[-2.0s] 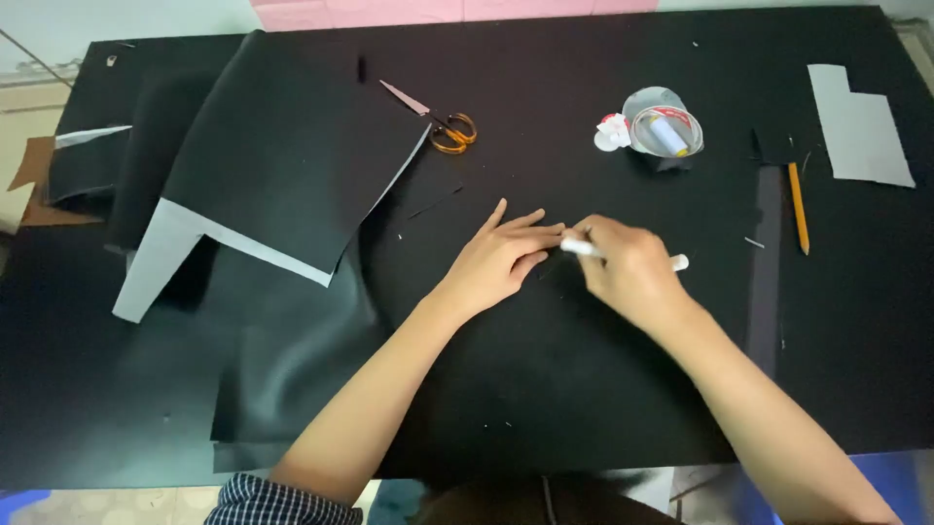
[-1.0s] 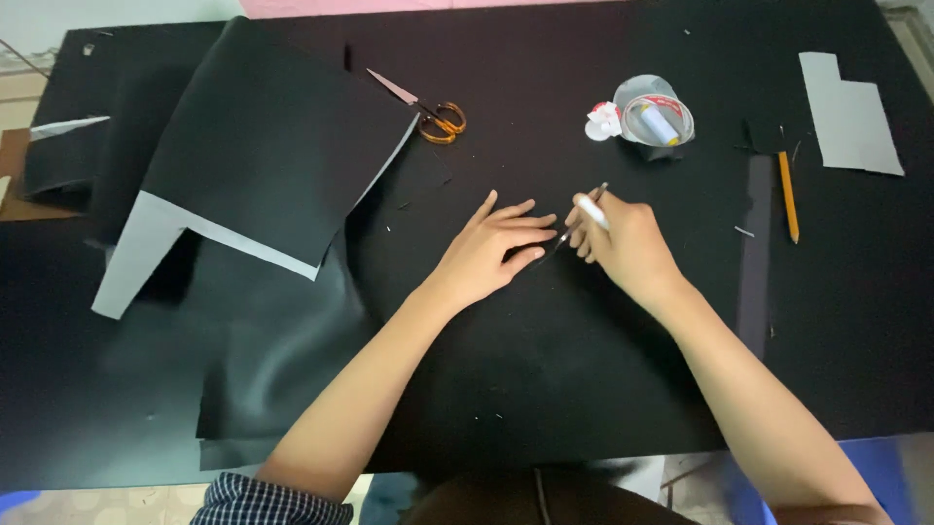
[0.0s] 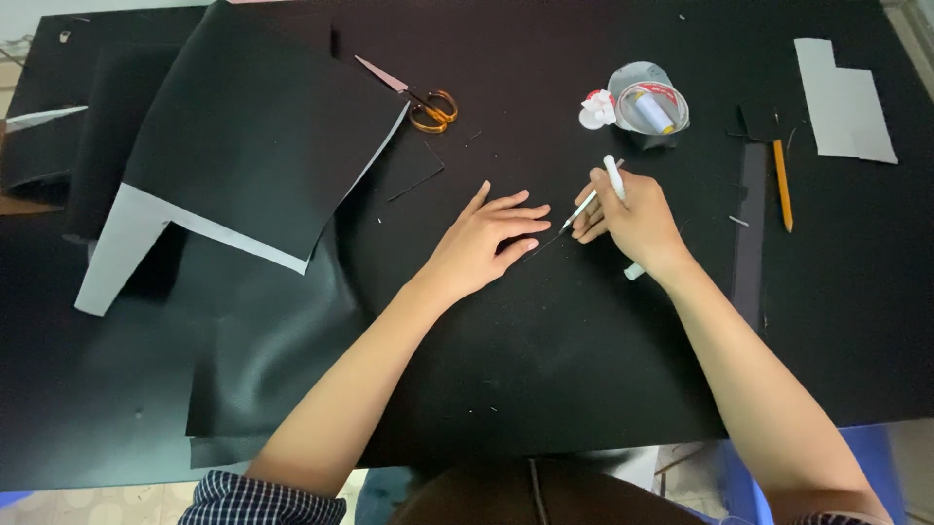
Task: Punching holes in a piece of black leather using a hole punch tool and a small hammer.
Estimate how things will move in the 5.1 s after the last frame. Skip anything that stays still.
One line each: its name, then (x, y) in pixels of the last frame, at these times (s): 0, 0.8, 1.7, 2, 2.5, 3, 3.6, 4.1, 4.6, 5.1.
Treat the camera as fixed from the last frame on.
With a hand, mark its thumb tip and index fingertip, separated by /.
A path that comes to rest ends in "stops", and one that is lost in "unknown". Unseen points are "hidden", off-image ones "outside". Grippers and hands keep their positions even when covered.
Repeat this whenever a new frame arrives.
small white hammer: (620, 195) (602, 208) (597, 212) (587, 223) (584, 226) (655, 204) (633, 151) (579, 141) (581, 174) (562, 179)
thin metal hole punch: (588, 200) (579, 202) (574, 199) (569, 201) (560, 205) (523, 180) (500, 168) (505, 177) (501, 173) (501, 180)
left hand: (535, 242)/(546, 229) (534, 241)/(546, 229) (530, 233)/(550, 222) (533, 234)/(549, 223) (548, 237)/(551, 225) (521, 215)/(519, 205) (507, 202)/(505, 194) (505, 201)/(499, 200) stops
right hand: (589, 174)/(574, 204) (570, 192)/(576, 210) (564, 190)/(575, 218) (560, 199)/(569, 221) (554, 207)/(566, 224) (701, 145)/(623, 173) (663, 134)/(634, 144) (619, 168)/(591, 191) (603, 206)/(592, 207) (590, 209)/(594, 218)

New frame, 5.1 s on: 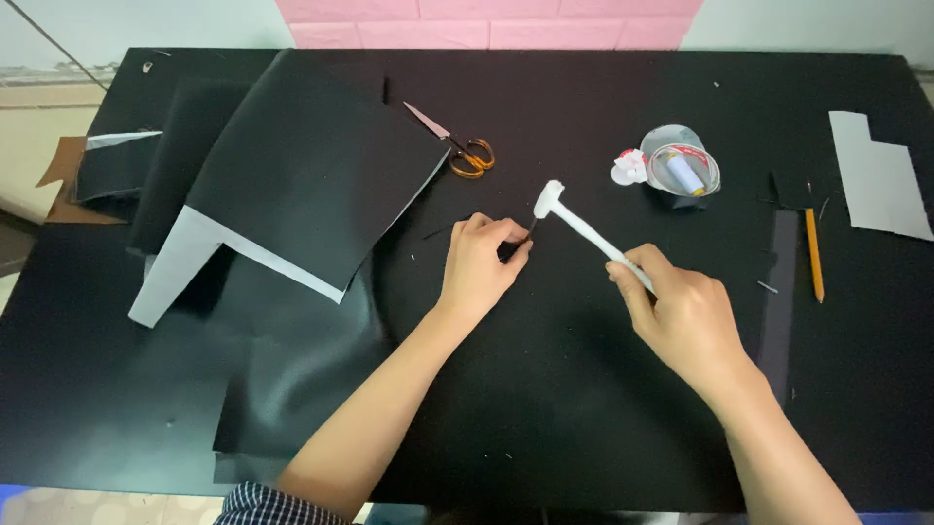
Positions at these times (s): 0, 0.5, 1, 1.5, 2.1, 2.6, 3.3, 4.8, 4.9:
small white hammer: (591, 235) (623, 215) (606, 224) (598, 229) (632, 218) (611, 222) (627, 219) (640, 216) (588, 233)
right hand: (618, 266)/(620, 274) (643, 256)/(634, 259) (623, 265)/(627, 272) (622, 264)/(619, 269) (642, 253)/(637, 250) (633, 244)/(623, 244) (644, 262)/(638, 272) (652, 260)/(639, 268) (611, 267)/(616, 283)

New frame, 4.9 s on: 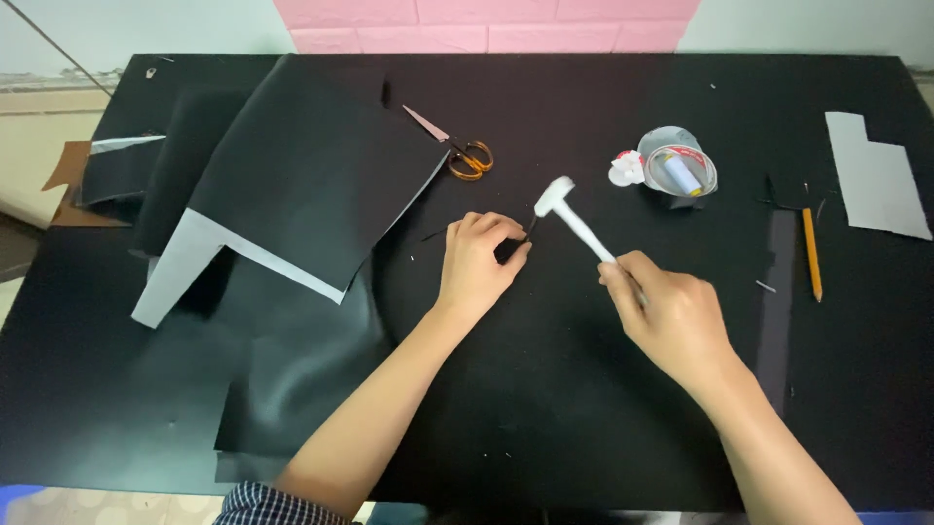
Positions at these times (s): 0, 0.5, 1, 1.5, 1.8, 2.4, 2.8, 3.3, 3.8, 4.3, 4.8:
small white hammer: (585, 235) (649, 207) (590, 234) (576, 226) (592, 216) (587, 223) (664, 274) (621, 285) (598, 276) (623, 262) (632, 255)
thin metal hole punch: (531, 227) (531, 231) (522, 222) (522, 220) (524, 220) (525, 223) (555, 253) (577, 271) (579, 257) (605, 254) (613, 248)
left hand: (526, 244)/(524, 240) (527, 247)/(525, 245) (522, 238)/(520, 238) (521, 238)/(518, 237) (521, 239)/(519, 237) (524, 241)/(521, 238) (549, 269)/(547, 265) (559, 281)/(569, 278) (554, 282)/(564, 278) stops
right hand: (609, 267)/(614, 284) (650, 237)/(636, 218) (634, 264)/(603, 269) (604, 268)/(596, 261) (622, 263)/(613, 260) (616, 273)/(613, 260) (698, 233)/(668, 248) (592, 261)/(586, 271) (575, 267)/(584, 274) (587, 246)/(585, 269) (594, 242)/(596, 267)

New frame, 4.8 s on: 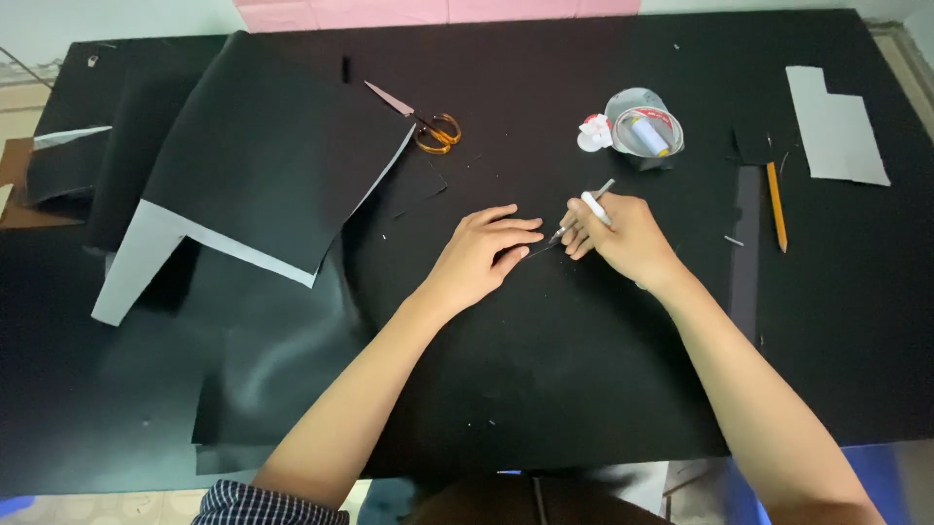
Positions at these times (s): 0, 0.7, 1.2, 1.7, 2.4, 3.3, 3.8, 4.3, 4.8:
small white hammer: (603, 216) (594, 222) (576, 232) (584, 226) (577, 231) (587, 236) (661, 182) (570, 193) (568, 199)
thin metal hole punch: (584, 210) (578, 215) (561, 216) (569, 215) (561, 219) (562, 214) (557, 218) (515, 197) (515, 197)
left hand: (525, 249)/(540, 242) (524, 249)/(539, 241) (536, 232)/(545, 188) (528, 248)/(546, 233) (528, 246)/(546, 238) (572, 216)/(568, 206) (555, 236)/(558, 233) (520, 202)/(518, 200) (524, 207)/(522, 202)
right hand: (564, 204)/(568, 230) (555, 213)/(567, 235) (551, 229)/(563, 242) (555, 219)/(558, 238) (553, 227)/(555, 244) (574, 241)/(564, 236) (700, 134)/(677, 171) (597, 210)/(586, 196) (598, 229)/(597, 227)

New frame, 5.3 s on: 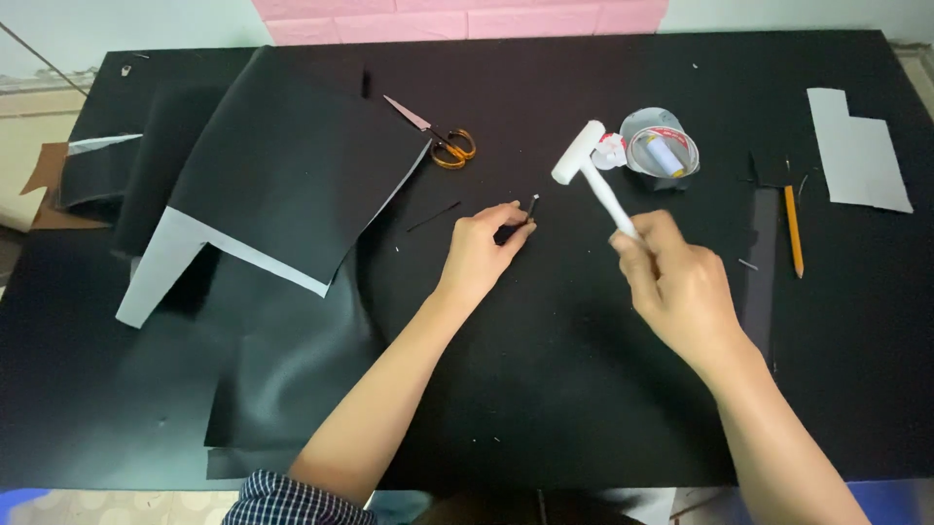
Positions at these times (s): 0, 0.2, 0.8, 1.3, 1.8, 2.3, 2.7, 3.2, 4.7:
small white hammer: (607, 198) (582, 218) (620, 185) (592, 218) (600, 207) (594, 215) (597, 210) (603, 211) (634, 188)
right hand: (620, 247)/(619, 249) (608, 252)/(610, 255) (653, 217)/(620, 234) (610, 238)/(600, 241) (626, 234)/(617, 241) (619, 235)/(613, 246) (622, 239)/(617, 249) (628, 245)/(621, 242) (656, 233)/(638, 241)

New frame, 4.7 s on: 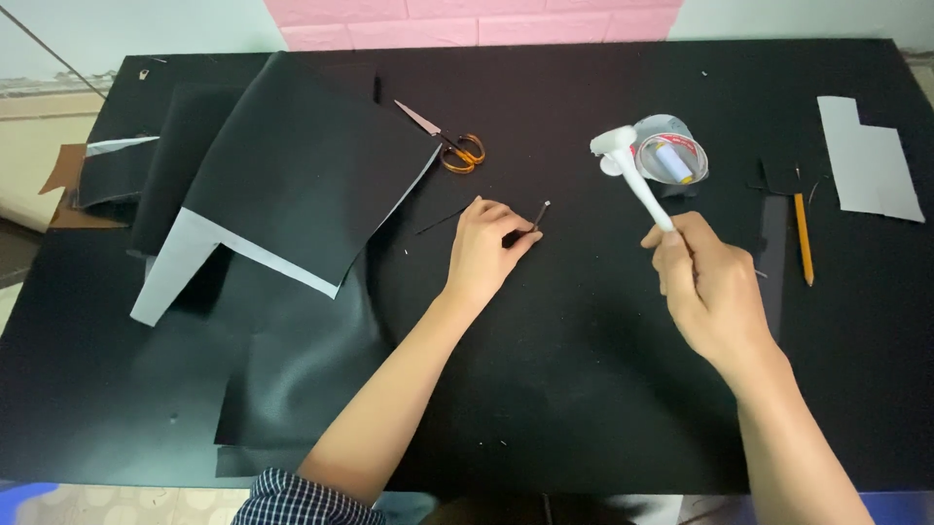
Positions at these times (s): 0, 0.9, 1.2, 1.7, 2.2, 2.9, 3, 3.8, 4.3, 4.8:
small white hammer: (644, 194) (594, 223) (593, 223) (597, 216) (595, 220) (600, 197) (587, 204) (563, 225) (553, 209) (544, 227)
thin metal hole punch: (541, 217) (536, 220) (535, 220) (538, 216) (537, 219) (514, 216) (493, 215) (491, 211) (496, 212) (497, 221)
left hand: (539, 235)/(536, 227) (540, 236)/(536, 228) (540, 236)/(536, 228) (539, 234)/(535, 230) (540, 236)/(537, 229) (515, 236)/(508, 232) (497, 234)/(490, 232) (492, 235)/(486, 234) (499, 236)/(491, 233) (499, 236)/(493, 232)
right hand: (666, 239)/(647, 247) (624, 274)/(617, 255) (626, 270)/(619, 259) (630, 267)/(622, 252) (624, 264)/(619, 254) (624, 233)/(610, 252) (616, 243)/(598, 260) (592, 253)/(586, 264) (587, 252)/(583, 261) (579, 263)/(581, 267)

